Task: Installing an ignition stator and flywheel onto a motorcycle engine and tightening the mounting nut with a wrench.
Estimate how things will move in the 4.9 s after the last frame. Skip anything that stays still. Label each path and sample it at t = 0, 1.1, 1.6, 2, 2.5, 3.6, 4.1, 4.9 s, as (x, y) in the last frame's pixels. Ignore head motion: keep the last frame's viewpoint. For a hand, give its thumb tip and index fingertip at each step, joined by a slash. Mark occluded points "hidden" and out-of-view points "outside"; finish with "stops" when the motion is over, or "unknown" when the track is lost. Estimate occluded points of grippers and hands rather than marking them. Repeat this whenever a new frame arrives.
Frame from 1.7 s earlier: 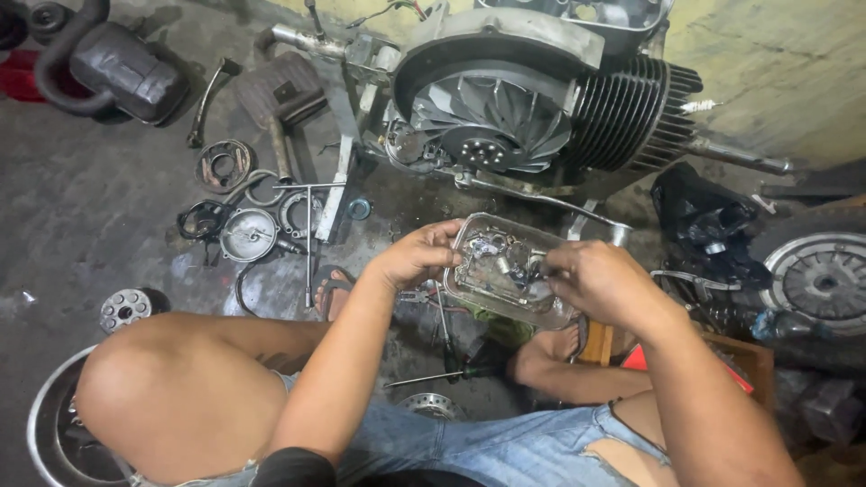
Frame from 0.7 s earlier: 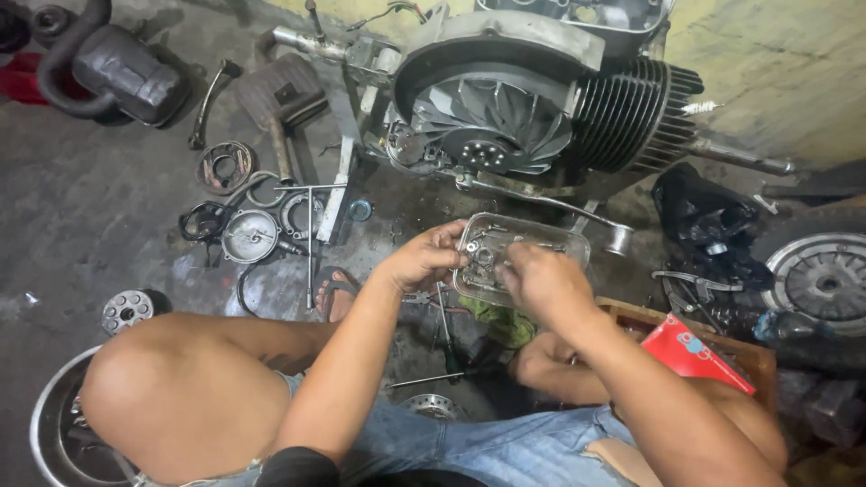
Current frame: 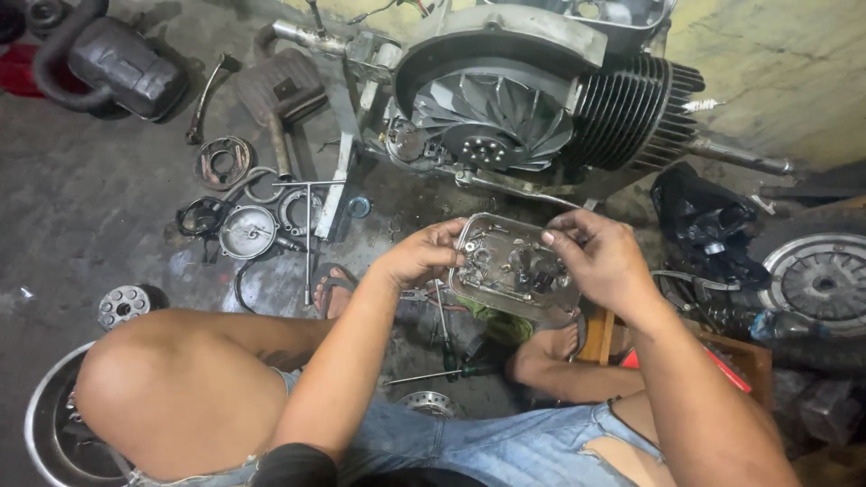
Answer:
clear plastic tub of small hardware: (516, 268) (517, 268) (514, 267) (525, 272) (525, 273) (510, 270) (460, 250) (442, 245)
left hand: (462, 261)/(479, 229) (469, 263)/(487, 229) (471, 265)/(489, 236) (465, 261)/(484, 230) (457, 261)/(479, 225) (456, 257)/(475, 227) (443, 249)/(444, 236) (423, 274)/(418, 255)
right hand: (553, 243)/(552, 231) (532, 256)/(539, 252) (528, 252)/(536, 251) (565, 246)/(559, 231) (582, 255)/(575, 242) (557, 259)/(551, 246) (494, 255)/(510, 246) (475, 277)/(484, 285)

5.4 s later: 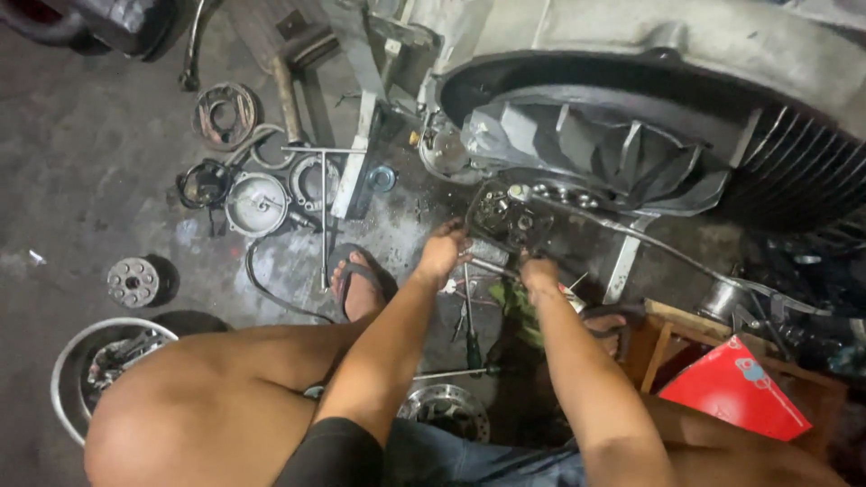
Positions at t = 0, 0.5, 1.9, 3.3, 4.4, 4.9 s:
small metal flywheel nut: hidden (485, 240) (574, 179) (582, 161) stops
left hand: (461, 232)/(456, 221) (482, 230)/(483, 224) (563, 208)/(569, 173) (566, 190)/(565, 164) (560, 196)/(567, 170) (561, 204)/(570, 177)
right hand: (521, 255)/(528, 268) (483, 252)/(490, 238) (597, 178)/(594, 176) (582, 182)/(595, 183) (587, 183)/(595, 184) (582, 182)/(586, 185)

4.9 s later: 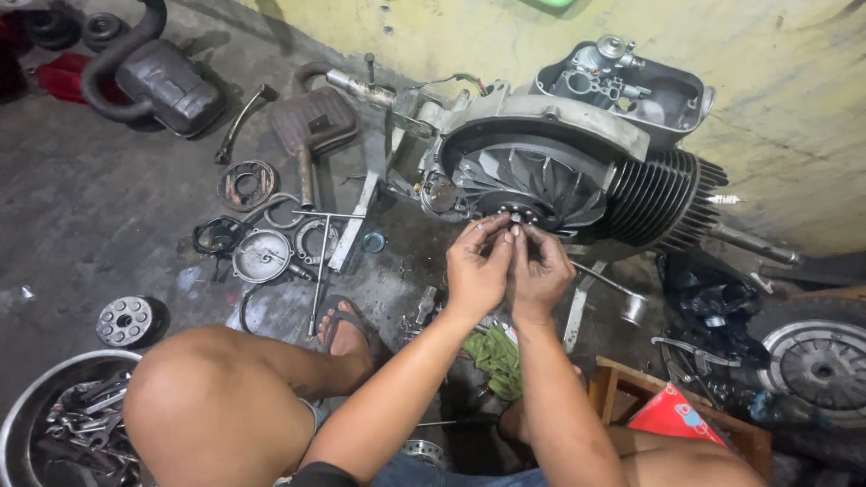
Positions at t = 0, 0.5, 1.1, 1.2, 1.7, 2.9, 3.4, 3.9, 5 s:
left hand: (505, 238)/(510, 222) (505, 237)/(512, 226) (502, 239)/(509, 225) (504, 239)/(511, 225) (507, 241)/(510, 224) (502, 241)/(509, 229) (504, 229)/(507, 229) (511, 230)/(513, 234) (502, 177)/(502, 168)

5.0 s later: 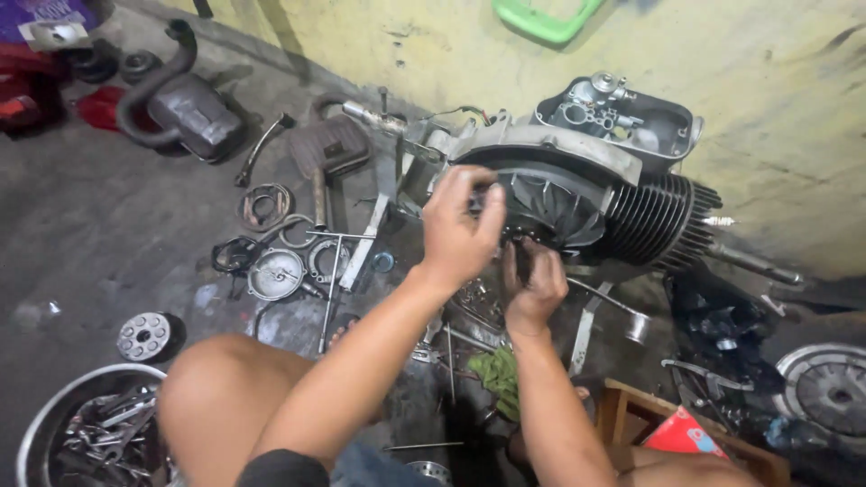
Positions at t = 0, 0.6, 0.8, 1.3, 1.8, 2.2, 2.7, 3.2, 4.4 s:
left hand: (498, 192)/(497, 184) (490, 228)/(517, 188) (475, 236)/(506, 182) (482, 232)/(506, 178) (481, 234)/(504, 177) (480, 233)/(502, 177) (478, 234)/(500, 177) (478, 234)/(500, 178) (503, 248)/(497, 175)
right hand: (509, 242)/(519, 242) (511, 247)/(526, 251) (513, 245)/(526, 251) (515, 241)/(528, 246) (525, 240)/(519, 251) (534, 243)/(514, 248) (536, 244)/(512, 244) (536, 245)/(509, 242) (527, 246)/(521, 260)

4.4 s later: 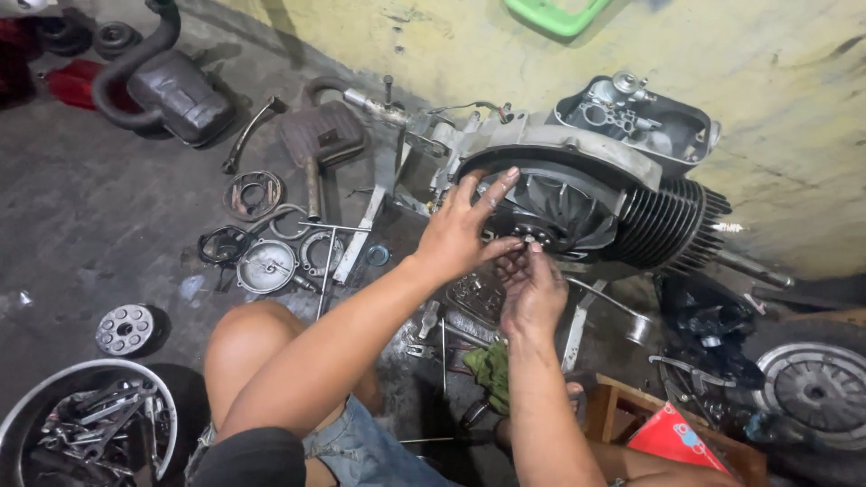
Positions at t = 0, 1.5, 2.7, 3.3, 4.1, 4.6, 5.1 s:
right hand: (540, 243)/(533, 257) (540, 241)/(531, 254) (538, 239)/(530, 254) (528, 238)/(533, 249) (517, 240)/(534, 244) stops

